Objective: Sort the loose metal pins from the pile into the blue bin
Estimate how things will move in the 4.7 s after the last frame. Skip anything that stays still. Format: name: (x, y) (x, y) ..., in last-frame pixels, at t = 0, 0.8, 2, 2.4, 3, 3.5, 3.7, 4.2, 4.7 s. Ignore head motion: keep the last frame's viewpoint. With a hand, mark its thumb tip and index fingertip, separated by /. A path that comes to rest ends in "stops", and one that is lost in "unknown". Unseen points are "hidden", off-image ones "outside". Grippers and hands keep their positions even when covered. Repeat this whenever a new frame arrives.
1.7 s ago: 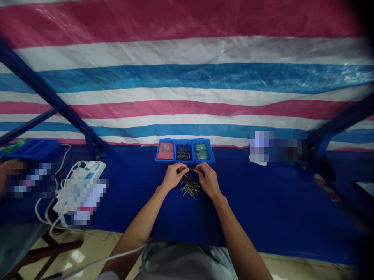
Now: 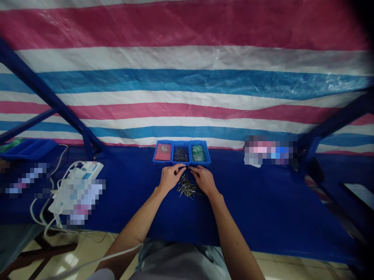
left hand: (185, 168)/(185, 166) (187, 172)/(188, 172) (187, 172)/(188, 175) stops
right hand: (192, 171)/(187, 167) (192, 170)/(188, 169) (189, 171)/(190, 178) (190, 172)/(187, 172) stops

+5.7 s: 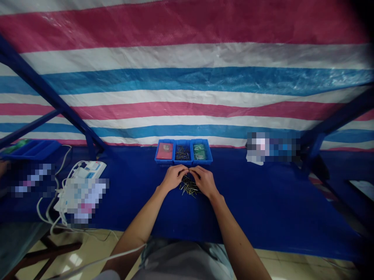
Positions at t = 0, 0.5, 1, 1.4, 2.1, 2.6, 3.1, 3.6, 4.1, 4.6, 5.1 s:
right hand: (192, 171)/(188, 170) (191, 171)/(190, 175) (191, 170)/(193, 179) (192, 170)/(188, 170) stops

